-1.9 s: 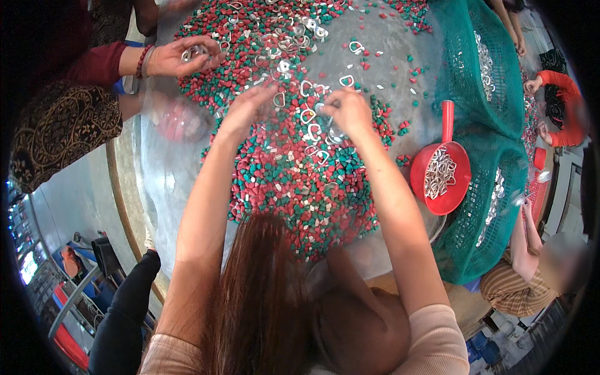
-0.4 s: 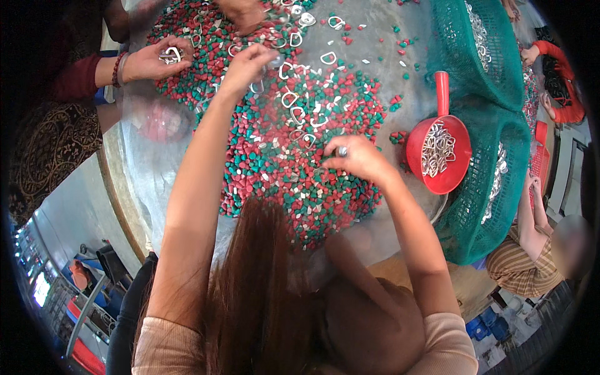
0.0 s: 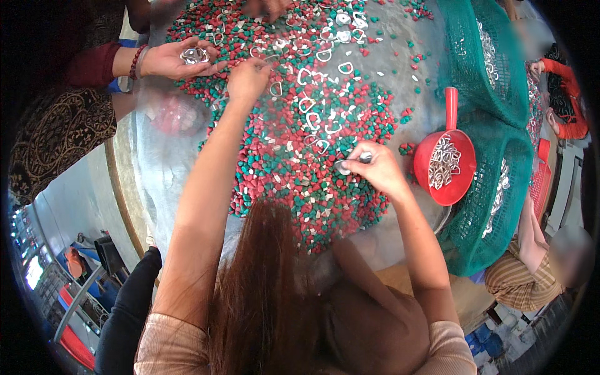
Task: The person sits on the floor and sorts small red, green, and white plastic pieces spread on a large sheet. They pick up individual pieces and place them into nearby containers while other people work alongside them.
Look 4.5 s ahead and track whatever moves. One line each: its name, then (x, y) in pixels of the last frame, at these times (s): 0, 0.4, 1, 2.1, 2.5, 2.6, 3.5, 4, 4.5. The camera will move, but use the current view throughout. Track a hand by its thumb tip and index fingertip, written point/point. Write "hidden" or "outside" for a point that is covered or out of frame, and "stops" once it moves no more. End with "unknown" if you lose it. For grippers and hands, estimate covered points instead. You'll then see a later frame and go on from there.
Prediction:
bunch of round metal discs: (351, 163) (367, 169) (371, 157) hidden hidden hidden hidden hidden hidden
bunch of metal D-rings: (305, 77) (305, 77) (305, 77) (305, 77) (302, 80) (305, 79) (328, 135) (342, 136) (452, 134)
left hand: (270, 67)/(263, 67) (279, 70)/(268, 69) (374, 162)/(391, 143) (281, 102)/(284, 99) (266, 88)/(269, 88) (282, 101)/(282, 100) (302, 117)/(296, 112) (323, 133)/(316, 127) (305, 113)/(306, 112)
right hand: (345, 166)/(352, 164) (375, 153)/(364, 151) (383, 128)/(369, 123) (335, 86)/(333, 83) (301, 78)/(312, 76) (309, 77)/(314, 76) (334, 135)/(333, 130) (345, 127)/(338, 127) (455, 112)/(445, 109)

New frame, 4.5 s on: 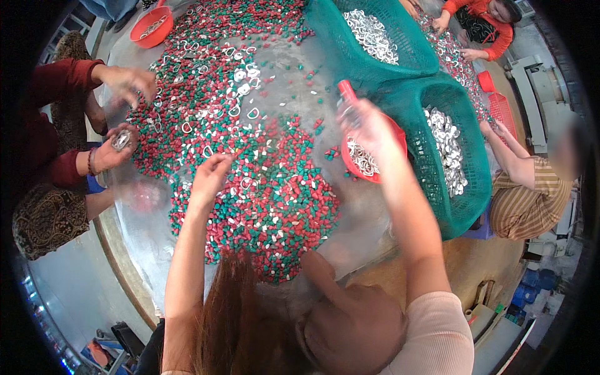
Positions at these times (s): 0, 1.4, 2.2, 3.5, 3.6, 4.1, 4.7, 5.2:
bunch of metal D-rings: hidden (263, 183) (299, 170) hidden hidden hidden hidden hidden
round metal disc: hidden hidden hidden hidden hidden (262, 151) (282, 145) hidden
left hand: (230, 159)/(233, 159) (211, 148)/(204, 144) (262, 176)/(266, 165) (249, 211)/(236, 181) (249, 210)/(235, 180) unknown
right hand: (352, 99)/(343, 102) (259, 183)/(267, 177) (297, 143)/(290, 153) (234, 144)/(226, 132) (243, 165)/(232, 152) (266, 131)/(263, 124) (280, 146)/(279, 142) (276, 165)/(282, 160)

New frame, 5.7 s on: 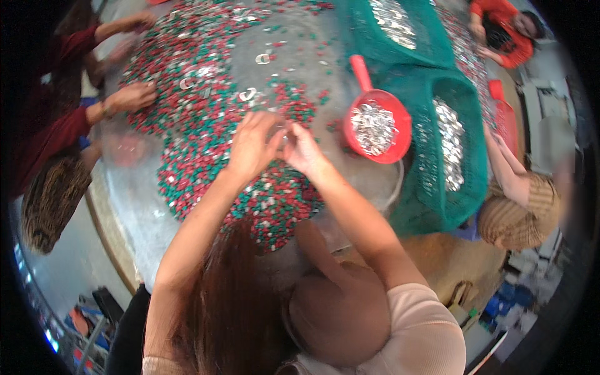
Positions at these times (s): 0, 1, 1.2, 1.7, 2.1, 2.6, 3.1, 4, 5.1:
metal D-ring: (262, 58) (262, 58) (262, 58) (262, 58) (262, 58) (262, 58) (262, 58) (266, 60) (379, 118)
left hand: (281, 131)/(280, 121) (259, 134)/(261, 125) (261, 140)/(260, 131) (232, 118)/(236, 115) (236, 113)/(231, 108) (229, 122)/(225, 119) (228, 128)/(224, 120) (205, 96)/(204, 102) (205, 90)/(203, 81)
right hand: (290, 122)/(283, 122) (331, 111)/(331, 108) (355, 109)/(356, 106) (332, 97)/(334, 96) (454, 100)/(461, 94) (258, 100)/(256, 95) (378, 21)/(384, 18) (273, 65)/(271, 65) (378, 102)/(373, 108)

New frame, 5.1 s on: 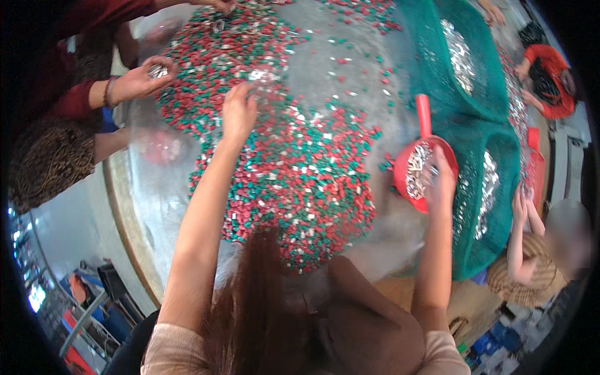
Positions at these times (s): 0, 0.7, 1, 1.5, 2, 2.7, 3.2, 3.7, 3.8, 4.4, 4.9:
small bunch of metal fittings: hidden hidden (256, 168) (277, 153) (310, 165) (348, 158) (502, 209) hidden hidden hidden hidden
metal D-ring: hidden hidden hidden hidden hidden hidden (261, 203) (259, 200) (264, 197) (297, 182) hidden
left hand: (256, 96)/(254, 86) (260, 165)/(266, 154) (225, 159)/(225, 148) (226, 167)/(228, 158) (259, 91)/(253, 73) (275, 192)/(278, 190) (256, 163)/(263, 156) (262, 204)/(256, 195) (250, 201)/(250, 193) (289, 189)/(286, 183) (234, 156)/(230, 146)
right hand: (435, 150)/(429, 156) (397, 151)/(399, 141) (275, 166)/(269, 157) (274, 151)/(269, 146) (308, 154)/(302, 153) (353, 145)/(346, 142) (506, 198)/(509, 190) (282, 189)/(277, 182) (273, 188)/(270, 181) (298, 184)/(294, 183) (434, 153)/(441, 143)

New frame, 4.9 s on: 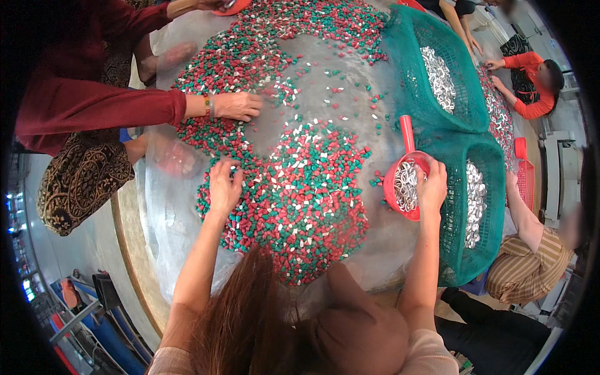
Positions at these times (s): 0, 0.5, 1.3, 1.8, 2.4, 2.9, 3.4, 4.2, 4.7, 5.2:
left hand: (241, 172)/(238, 162) (255, 174)/(240, 150) (259, 179)/(240, 150) (259, 177)/(241, 148) (257, 175)/(242, 147) (257, 176)/(243, 147) (257, 174)/(244, 147) (242, 163)/(235, 146) (220, 162)/(221, 154) (213, 170)/(213, 167)
right hand: (419, 166)/(424, 157) (298, 106)/(300, 89) (252, 117)/(251, 99) (332, 122)/(330, 110) (308, 158)/(302, 136) (305, 151)/(305, 146) (304, 154)/(307, 141) (293, 191)/(290, 168) (272, 192)/(265, 171) (294, 173)/(287, 154)

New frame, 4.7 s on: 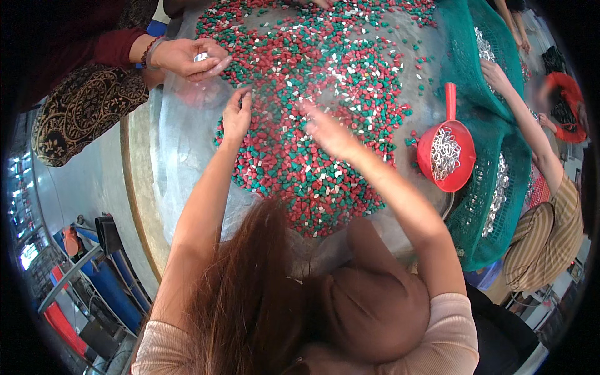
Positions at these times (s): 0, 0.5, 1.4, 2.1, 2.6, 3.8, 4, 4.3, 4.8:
pile of red, green and white plastic pieces: (314, 150) (313, 153) (314, 152) (316, 150) (316, 150) (318, 141) (312, 130) stops
left hand: (247, 94)/(249, 87) (238, 103)/(238, 100) (246, 179)/(255, 186) (279, 159)/(285, 164) (279, 158)/(285, 163) (285, 121)/(302, 100) (271, 88)/(286, 66) (233, 118)/(237, 107) (240, 121)/(241, 110)
right hand: (303, 130)/(298, 108) (330, 113)/(324, 93) (328, 218)/(309, 208) (352, 121)/(353, 103) (347, 120)/(353, 105) (313, 134)/(304, 114) (341, 86)/(333, 63) (328, 152)/(321, 142) (326, 145)/(314, 129)

